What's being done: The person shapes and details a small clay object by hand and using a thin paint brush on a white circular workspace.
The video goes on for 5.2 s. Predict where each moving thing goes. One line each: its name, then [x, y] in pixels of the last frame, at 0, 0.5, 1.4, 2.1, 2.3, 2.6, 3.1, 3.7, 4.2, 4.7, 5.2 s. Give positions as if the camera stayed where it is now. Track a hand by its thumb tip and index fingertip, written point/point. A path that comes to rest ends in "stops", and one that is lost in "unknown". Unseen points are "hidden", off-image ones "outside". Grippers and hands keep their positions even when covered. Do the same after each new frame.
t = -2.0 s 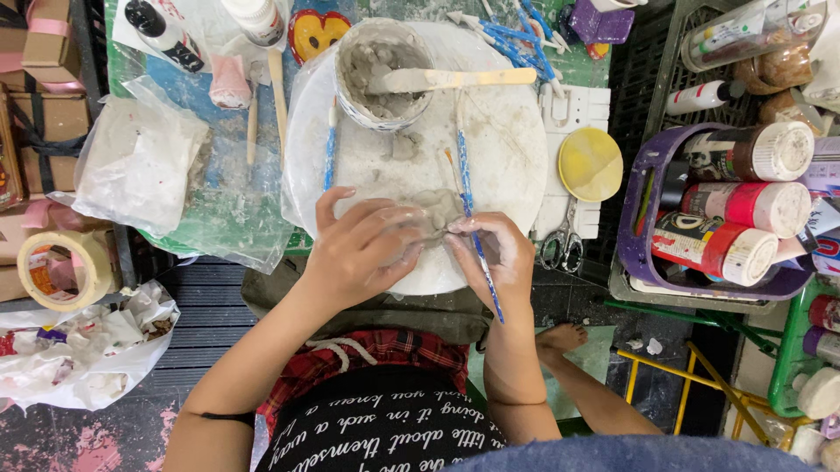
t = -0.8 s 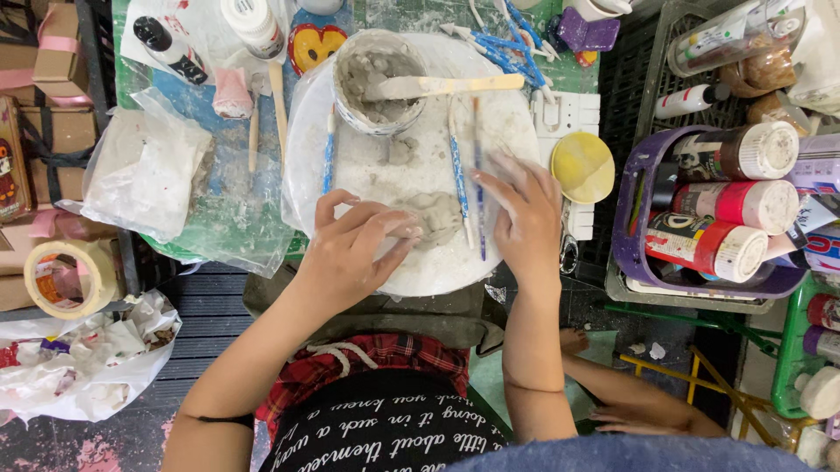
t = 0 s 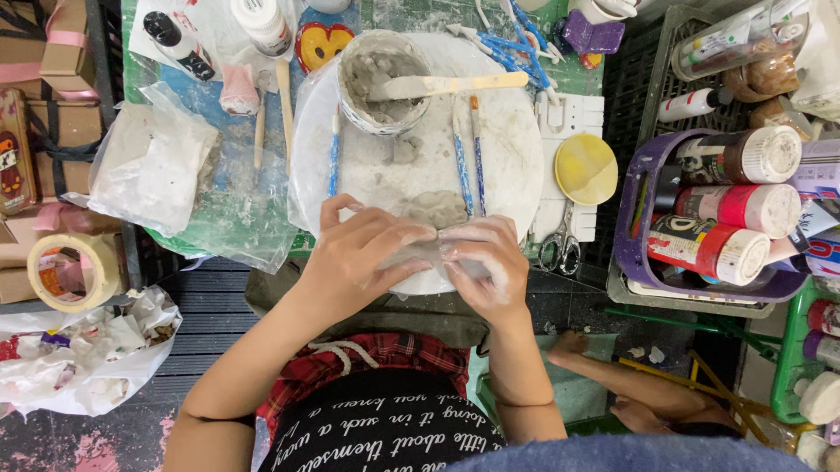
left hand: [424, 269]/[424, 237] [431, 273]/[435, 260] [419, 244]/[417, 237] [424, 240]/[418, 233] [422, 240]/[417, 233] [421, 241]/[415, 234] [418, 241]/[416, 231] [397, 244]/[410, 233] stops
right hand: [443, 257]/[451, 251] [442, 264]/[453, 258] [446, 245]/[452, 233] [441, 241]/[450, 229] [439, 241]/[447, 229] [439, 240]/[447, 230] [434, 241]/[445, 230] [429, 240]/[445, 223] [427, 239]/[445, 225] [435, 241]/[449, 228] [429, 243]/[436, 230]

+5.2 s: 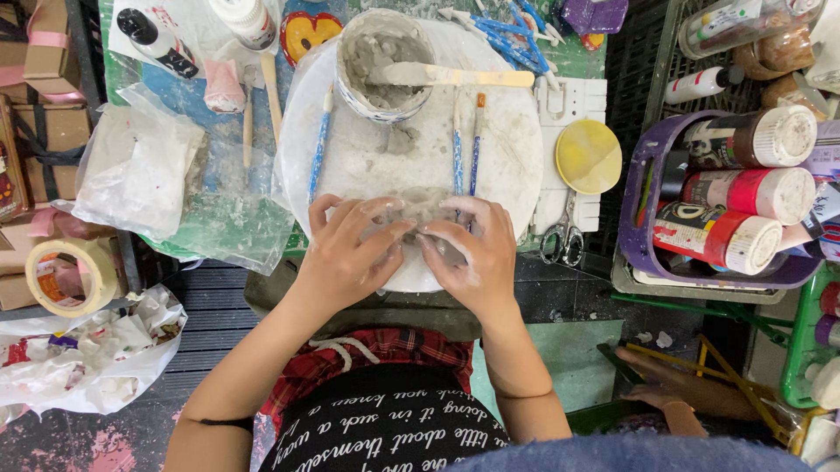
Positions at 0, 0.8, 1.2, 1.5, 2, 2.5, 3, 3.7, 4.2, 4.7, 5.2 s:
thin blue paint brush: [474, 173] [474, 173] [474, 173] [474, 173] [474, 173] [474, 173] [670, 108] [677, 226] [513, 289] [515, 286] [533, 278]
left hand: [397, 245]/[407, 225] [397, 251]/[406, 237] [405, 243]/[409, 227] [413, 239]/[410, 228] [415, 240]/[409, 220] [415, 230]/[407, 218] [428, 247]/[418, 212] [423, 253]/[422, 206] [418, 246]/[418, 218] [419, 247]/[420, 222] [418, 243]/[423, 223]
right hand: [424, 239]/[431, 226] [451, 229]/[456, 214] [477, 217]/[481, 209] [472, 222]/[476, 211] [479, 221]/[468, 207] [478, 213]/[465, 198] [677, 132]/[697, 128] [660, 206]/[641, 206] [519, 279]/[513, 274] [525, 278]/[518, 271] [530, 271]/[525, 265]

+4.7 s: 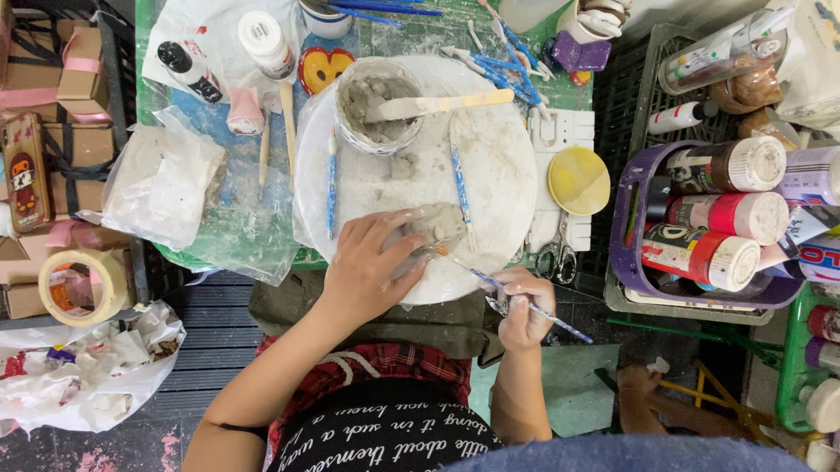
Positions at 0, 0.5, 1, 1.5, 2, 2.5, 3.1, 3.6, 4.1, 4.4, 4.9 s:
thin blue paint brush: [512, 294] [527, 288] [523, 287] [543, 263] [477, 198] stops
left hand: [421, 262]/[422, 239] [420, 259]/[426, 240] [420, 258]/[423, 219] [423, 262]/[421, 214] stops
right hand: [522, 294]/[515, 287] [526, 288]/[522, 282] [522, 287]/[517, 281] [536, 260]/[532, 252] [474, 231]/[472, 211] [446, 251]/[450, 236] [439, 251]/[444, 230] [438, 251]/[444, 232] [439, 250]/[444, 232] [442, 255]/[448, 231] [447, 240]/[454, 218]

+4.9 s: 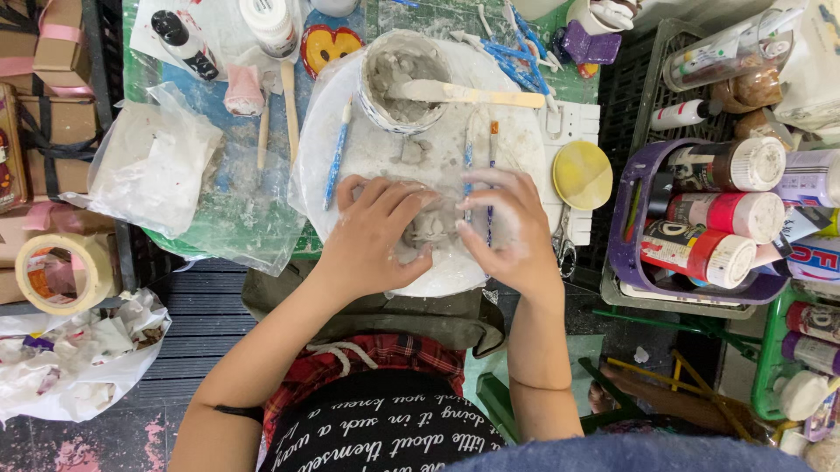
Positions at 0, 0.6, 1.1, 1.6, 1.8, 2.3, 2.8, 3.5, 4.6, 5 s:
right hand: [453, 229]/[461, 207] [442, 237]/[456, 219] [448, 242]/[461, 222] [450, 244]/[450, 233] [447, 244]/[445, 234] [446, 245]/[444, 237] [454, 250]/[453, 241] [493, 218]/[499, 202] [442, 245]/[446, 233] [469, 234]/[472, 219]

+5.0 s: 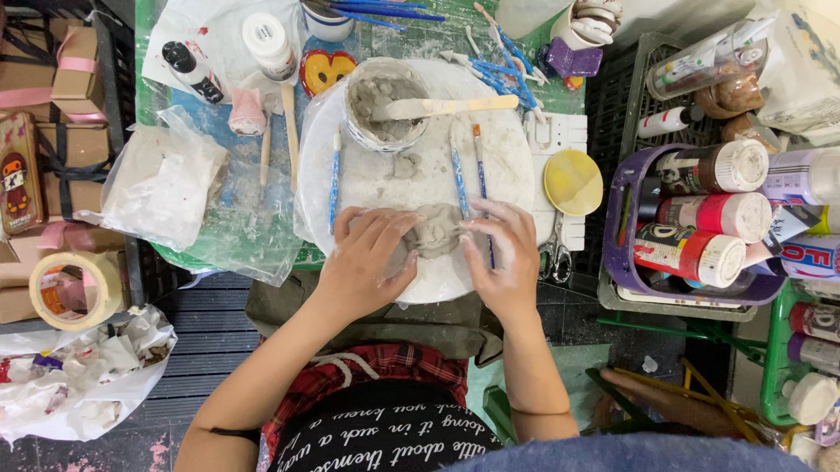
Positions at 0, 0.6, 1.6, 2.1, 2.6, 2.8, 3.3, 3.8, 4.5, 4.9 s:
blue and white sculpting tool: [461, 185] [461, 185] [461, 185] [484, 171] [581, 241] [519, 229] [478, 192] [466, 179] [464, 177] [468, 183]
small gray clay sculpture: [433, 229] [434, 229] [437, 227] [437, 228] [423, 227] [423, 227] [402, 219] stops
left hand: [411, 256]/[415, 218] [416, 259]/[421, 220] [420, 263]/[425, 234] [415, 257]/[415, 224] [405, 268]/[401, 249] [400, 269]/[398, 255] [384, 257]/[371, 236] [388, 267]/[372, 237] [393, 277]/[379, 253] [390, 277]/[377, 253]
right hand: [462, 239]/[464, 225] [440, 244]/[449, 227] [471, 224]/[480, 211] [482, 186]/[496, 149] [540, 239]/[524, 235] [478, 229]/[469, 235] [440, 201]/[434, 201] [431, 194]/[424, 196] stops

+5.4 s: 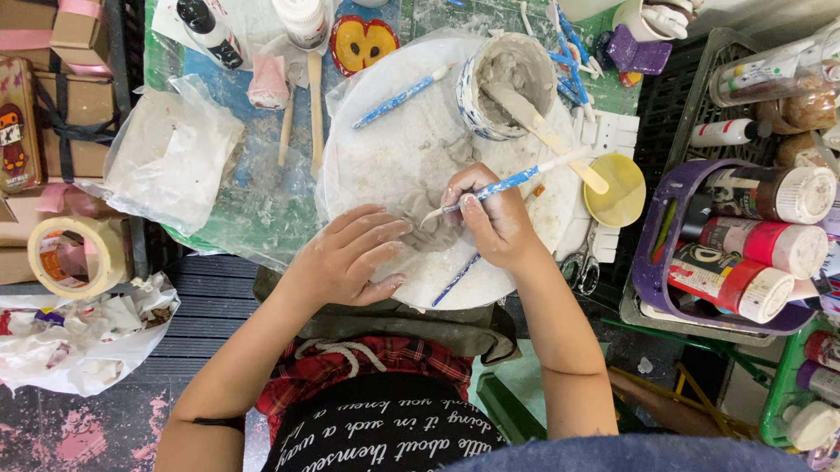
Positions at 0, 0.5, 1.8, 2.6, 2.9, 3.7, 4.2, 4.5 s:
blue and white sculpting tool: [505, 185] [508, 183] [537, 201] [516, 312] [518, 309] [522, 305] [499, 325] [493, 321]
small gray clay sculpture: [428, 220] [430, 221] [431, 222] [458, 233] stops
left hand: [404, 273]/[395, 243] [406, 273]/[400, 245] [409, 276]/[398, 245] [432, 265]/[439, 225] [433, 270]/[443, 242] [434, 271]/[446, 240] stops
right hand: [466, 197]/[454, 200] [466, 194]/[455, 199] [482, 204]/[485, 197] [472, 275]/[494, 277] [472, 272]/[492, 273] [475, 273]/[492, 272] [459, 275]/[479, 277] [453, 273]/[473, 274]

